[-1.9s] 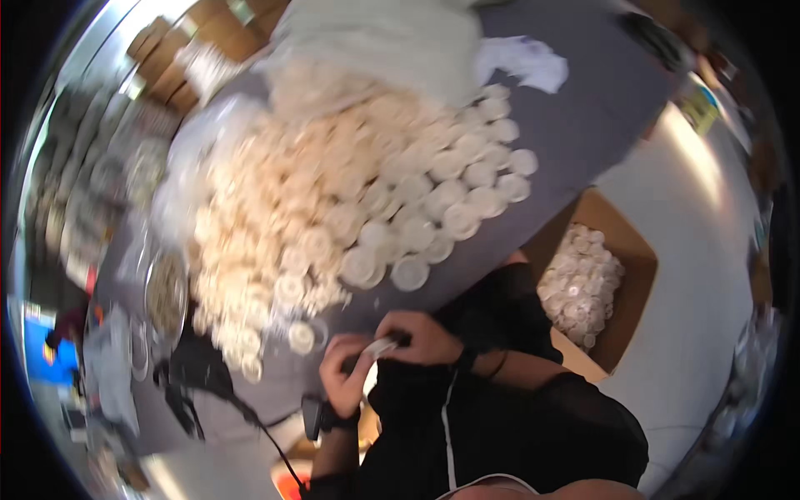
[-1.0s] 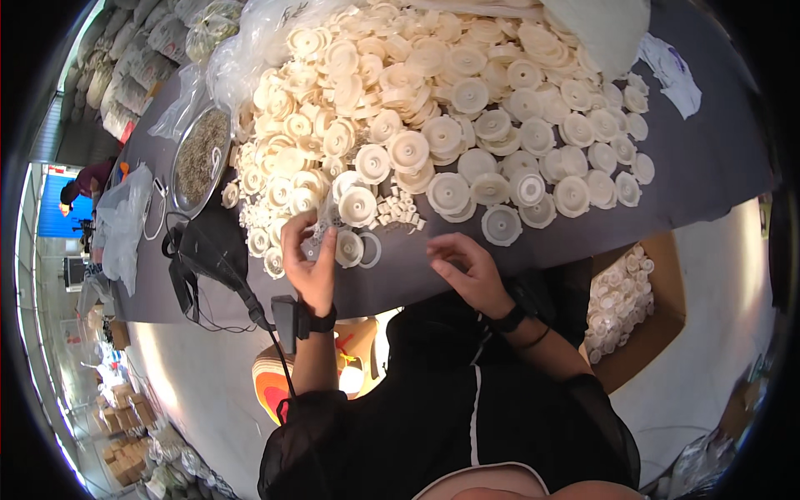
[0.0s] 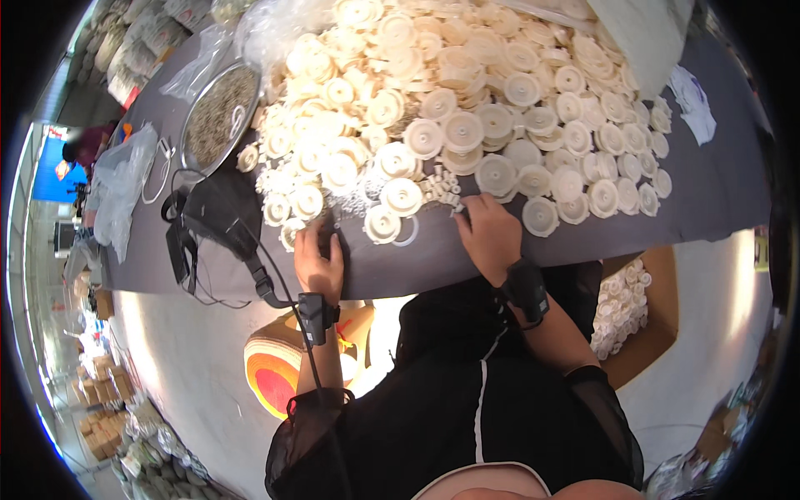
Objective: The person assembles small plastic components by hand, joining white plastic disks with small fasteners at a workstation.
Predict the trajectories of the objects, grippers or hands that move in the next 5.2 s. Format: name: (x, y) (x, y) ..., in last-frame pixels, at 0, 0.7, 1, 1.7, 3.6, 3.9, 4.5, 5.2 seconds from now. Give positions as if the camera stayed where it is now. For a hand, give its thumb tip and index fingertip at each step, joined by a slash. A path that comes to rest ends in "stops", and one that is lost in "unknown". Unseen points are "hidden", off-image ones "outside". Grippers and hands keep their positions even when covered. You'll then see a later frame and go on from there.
small white plastic clip: (459, 209) (466, 222) (459, 221) (455, 228) (449, 219) (460, 218) (455, 225) (470, 222)
left hand: (333, 237)/(322, 221) (340, 220)/(334, 212) (412, 236)/(408, 224) (448, 242)/(450, 227) (428, 221)/(425, 198) (442, 234)/(443, 220) (447, 236)/(444, 227) (460, 231)/(456, 222)
right hand: (458, 216)/(466, 205) (461, 228)/(464, 218) (456, 226)/(453, 216) (462, 234)/(452, 224) (452, 225)/(448, 216) (464, 222)/(460, 212) (469, 222)/(460, 218) (479, 225)/(470, 213)

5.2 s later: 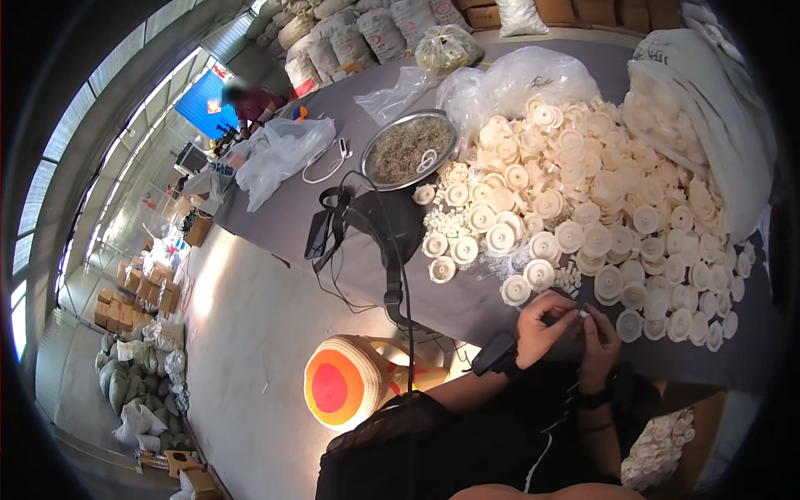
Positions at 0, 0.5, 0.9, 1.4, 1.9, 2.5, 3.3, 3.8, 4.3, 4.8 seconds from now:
white plastic disk: hidden hidden hidden hidden (675, 216) (652, 268) (598, 330) (591, 349) (593, 346) (557, 363)
small white plastic clip: (584, 314) (586, 324) (603, 319) (659, 323) (658, 326) (646, 319) hidden hidden hidden hidden
left hand: (574, 317)/(575, 309) (573, 322)/(576, 313) (595, 312)/(600, 309) (656, 299)/(661, 289) (675, 224)/(679, 205) (648, 267)/(653, 248) (584, 336)/(593, 315) (550, 327)/(556, 316) (475, 283)/(473, 277) (551, 347)/(556, 342)
right hand: (589, 319)/(586, 308) (592, 327)/(582, 315) (605, 329)/(605, 314) (658, 331)/(661, 316) (659, 334)/(659, 324) (646, 329)/(649, 313) (601, 340)/(617, 319) (591, 351)/(598, 337) (593, 347)/(598, 334) (567, 365)/(570, 352)

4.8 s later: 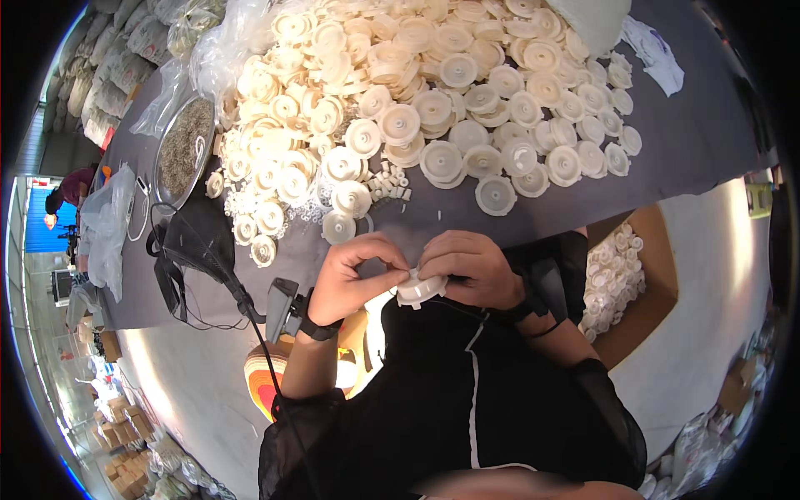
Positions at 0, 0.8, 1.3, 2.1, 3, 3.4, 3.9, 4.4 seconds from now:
white plastic disk: (421, 287) (430, 283) (432, 288) (376, 233) (343, 166) stops
small white plastic clip: hidden hidden hidden hidden hidden (451, 218) (428, 239) (453, 222)
left hand: (402, 276)/(403, 270) (409, 289)/(417, 263) (416, 299)/(416, 284) (364, 228)/(357, 210) (438, 241)/(433, 205) (307, 237)/(300, 230) (413, 247)/(414, 231) (434, 217)/(433, 195)
right hand: (436, 283)/(426, 273) (440, 284)/(438, 272) (446, 287)/(439, 278) (428, 270)/(429, 251) (442, 226)/(432, 207) (454, 224)/(441, 207) (437, 242)/(431, 231) (457, 233)/(453, 215)

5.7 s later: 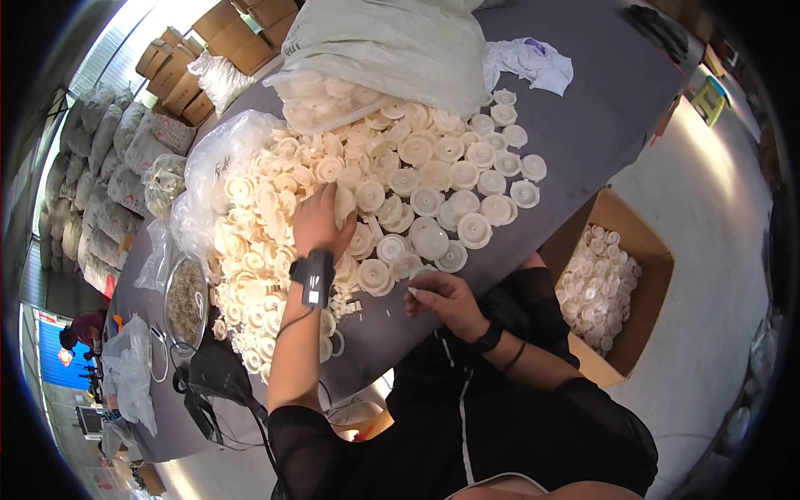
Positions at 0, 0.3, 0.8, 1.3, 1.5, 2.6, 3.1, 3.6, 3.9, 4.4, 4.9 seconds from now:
white plastic disk: (341, 205) (381, 284) (386, 312) (395, 324) (396, 331) (380, 369) (387, 371) (390, 363) stops
small white plastic clip: (412, 290) (398, 301) (389, 321) hidden hidden hidden hidden hidden hidden hidden hidden
left hand: (345, 215)/(333, 185) (354, 284)/(370, 267) (374, 327)/(374, 305) (379, 341)/(378, 316) (384, 347)/(378, 321) (354, 361)/(350, 357) (368, 368)/(367, 363) (378, 378)/(375, 362) (383, 381)/(378, 364) (385, 376)/(364, 352) (393, 385)/(383, 370)
right hand: (420, 294)/(408, 284) (405, 306)/(395, 294) (395, 326)/(387, 314) (394, 335)/(393, 313) (394, 340)/(393, 321) (388, 366)/(373, 361) (395, 365)/(382, 362) (399, 363)/(386, 354) (400, 359)/(389, 354) stops

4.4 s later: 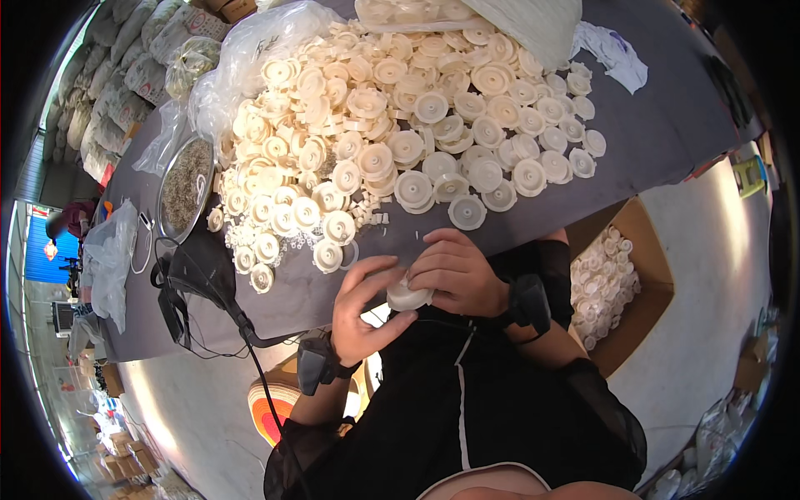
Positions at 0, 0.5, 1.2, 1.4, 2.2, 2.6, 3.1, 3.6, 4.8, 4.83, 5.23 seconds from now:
white plastic disk: (409, 294) (413, 293) (410, 295) (407, 294) (305, 233) stops
small white plastic clip: hidden hidden hidden hidden hidden (380, 219) (383, 220) hidden (390, 240) (392, 239) (420, 220)
left hand: (406, 303)/(393, 270) (410, 316)/(409, 296) (413, 313)/(398, 304) (407, 309)/(391, 292) (299, 256)/(295, 251) (303, 254)/(299, 252) (306, 261)/(302, 254) (370, 237)/(365, 224) (381, 248)/(380, 237) (382, 248)/(380, 237) (343, 202)/(342, 192)
right hand: (427, 288)/(418, 284) (425, 289)/(422, 285) (422, 294)/(421, 291) (420, 294)/(415, 288) (410, 273)/(405, 255) (398, 246)/(395, 230) (389, 228)/(395, 226) (396, 239)/(395, 233) (401, 239)/(392, 235) (401, 238)/(393, 234) (428, 225)/(423, 218)

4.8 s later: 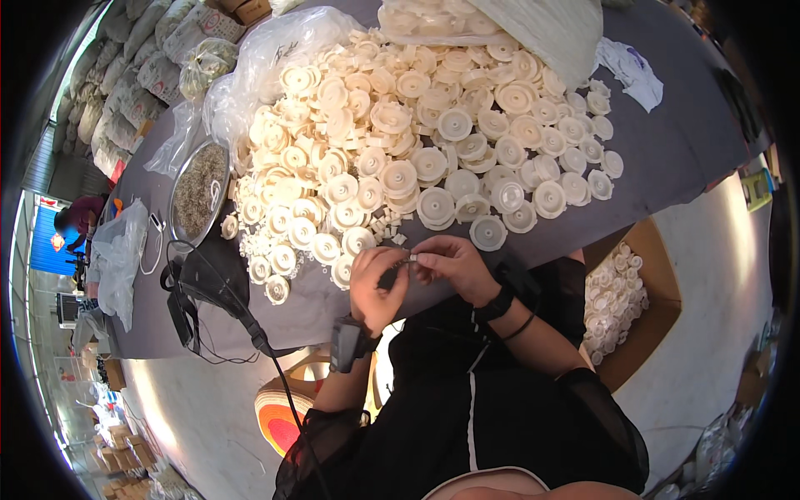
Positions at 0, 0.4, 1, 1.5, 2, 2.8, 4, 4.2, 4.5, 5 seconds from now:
white plastic disk: hidden hidden hidden (469, 129) (416, 237) (429, 267) (451, 268) (453, 256) (458, 261) (436, 308)
small white plastic clip: (412, 257) (442, 240) (496, 239) (507, 228) (459, 256) hidden hidden hidden hidden hidden
left hand: (402, 266)/(401, 255) (364, 219)/(363, 208) (468, 99)/(466, 70) (454, 144)/(464, 133) (413, 260)/(414, 254) (420, 276)/(413, 254) (368, 281)/(366, 274) (314, 277)/(311, 272) (323, 275)/(321, 269) (424, 303)/(427, 296)
right hand: (422, 257)/(413, 252) (449, 245)/(444, 237) (501, 244)/(495, 236) (509, 234)/(504, 226) (461, 265)/(460, 257) (436, 277)/(434, 272) (454, 267)/(451, 252) (457, 255)/(447, 243) (459, 263)/(456, 246) (444, 305)/(445, 292)

